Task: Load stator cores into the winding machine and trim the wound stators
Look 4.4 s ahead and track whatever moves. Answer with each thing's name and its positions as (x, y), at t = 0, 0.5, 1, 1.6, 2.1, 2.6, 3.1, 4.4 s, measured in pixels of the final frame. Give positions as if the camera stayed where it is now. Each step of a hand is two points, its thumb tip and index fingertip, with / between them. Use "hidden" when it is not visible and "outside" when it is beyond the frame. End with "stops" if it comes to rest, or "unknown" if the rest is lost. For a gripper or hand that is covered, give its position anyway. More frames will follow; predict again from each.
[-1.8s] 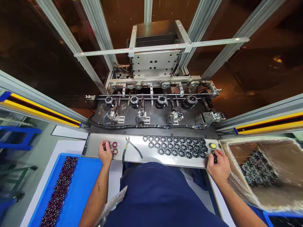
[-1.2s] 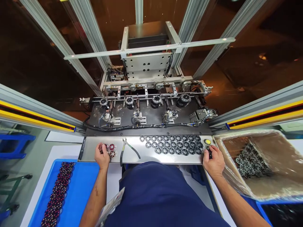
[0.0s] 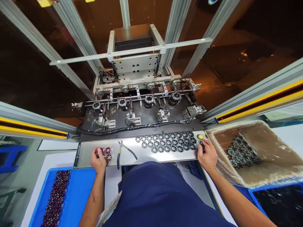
left hand: (99, 148)/(98, 146) (100, 148)/(97, 146) (100, 148)/(97, 146) (99, 148)/(98, 146) (99, 149)/(98, 146) (99, 149)/(98, 147) (99, 150)/(97, 147) (100, 111)/(98, 105)
right hand: (199, 145)/(199, 141) (197, 145)/(198, 142) (197, 145)/(198, 142) (198, 146)/(198, 142) (197, 152)/(198, 144) (199, 151)/(199, 147) (197, 140)/(197, 143) (97, 102)/(100, 100)

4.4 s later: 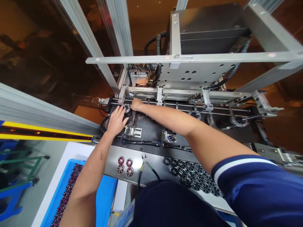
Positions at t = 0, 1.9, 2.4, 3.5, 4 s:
left hand: (128, 116)/(126, 107) (155, 122)/(158, 113) (154, 123)/(159, 111) (202, 132)/(201, 123) (195, 127)/(199, 115)
right hand: (125, 103)/(128, 100) (160, 110)/(160, 111) (156, 106)/(159, 104) (201, 118)/(201, 116) (196, 104)/(197, 102)

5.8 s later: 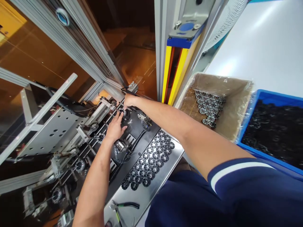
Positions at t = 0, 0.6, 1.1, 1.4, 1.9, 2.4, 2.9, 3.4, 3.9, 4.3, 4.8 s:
left hand: (125, 125)/(123, 111) (125, 126)/(123, 111) (125, 126)/(123, 111) (124, 129)/(124, 112) (99, 213)/(90, 204) outside outside outside outside outside outside
right hand: (121, 106)/(124, 103) (123, 108)/(126, 106) (121, 107)/(125, 105) (122, 113)/(124, 107) (163, 133)/(159, 126) unknown

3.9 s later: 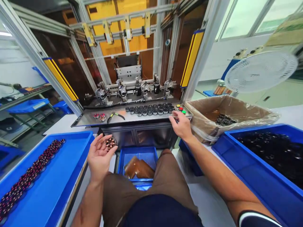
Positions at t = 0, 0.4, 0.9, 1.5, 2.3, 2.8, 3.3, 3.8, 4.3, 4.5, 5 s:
copper-wound stator: (110, 143) (130, 144) (131, 141) (132, 139) (135, 141) (136, 143) (136, 144) stops
left hand: (116, 143)/(102, 132) (135, 152)/(121, 136) (136, 149)/(123, 133) (137, 147)/(127, 131) (138, 150)/(128, 133) (137, 150)/(135, 140) (141, 150)/(135, 140) stops
right hand: (170, 115)/(171, 110) (132, 148)/(137, 151) (145, 151)/(144, 153) (139, 156)/(138, 158) (145, 147)/(148, 141) (141, 140)/(145, 146) (141, 146)/(144, 146) (143, 143)/(145, 143) stops

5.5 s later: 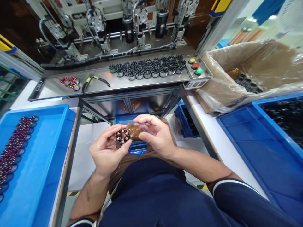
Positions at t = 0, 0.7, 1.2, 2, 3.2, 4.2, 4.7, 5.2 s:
copper-wound stator: (123, 136) (125, 140) (123, 142) (128, 146) (129, 136) (130, 141) (131, 136) (131, 136)
left hand: (131, 139)/(122, 126) (133, 143)/(125, 130) (131, 144)/(125, 131) (134, 153)/(133, 137) (132, 152)/(128, 126) (109, 150)/(125, 128) (136, 147)/(127, 133) (138, 143)/(126, 131)
right hand: (135, 135)/(137, 124) (134, 134)/(139, 140) (133, 140)/(134, 143) (133, 160)/(130, 154) (137, 134)/(137, 140) (138, 135)/(139, 141) (140, 132)/(142, 141) (133, 130)/(137, 136)

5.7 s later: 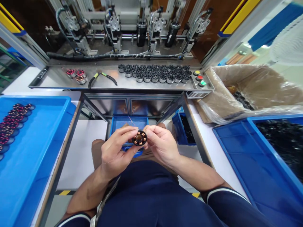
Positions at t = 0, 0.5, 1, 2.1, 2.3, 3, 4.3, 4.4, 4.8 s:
copper-wound stator: (139, 138) (142, 144) (144, 142) (137, 128) (135, 136) (139, 130) (144, 144) (146, 144) (149, 132)
left hand: (141, 143)/(139, 132) (129, 146)/(138, 132) (142, 144)/(144, 137) (137, 140)/(129, 120) (104, 115)/(135, 117) (122, 136)/(143, 118) (137, 154)/(145, 135) (136, 149)/(140, 139) (141, 135)/(137, 120)
right hand: (145, 130)/(145, 137) (150, 144)/(149, 147) (150, 152)/(150, 133) (148, 120)/(151, 128) (143, 128)/(146, 133) (144, 119)/(147, 126) (158, 148)/(138, 144) (158, 150)/(139, 142) (150, 136)/(154, 128)

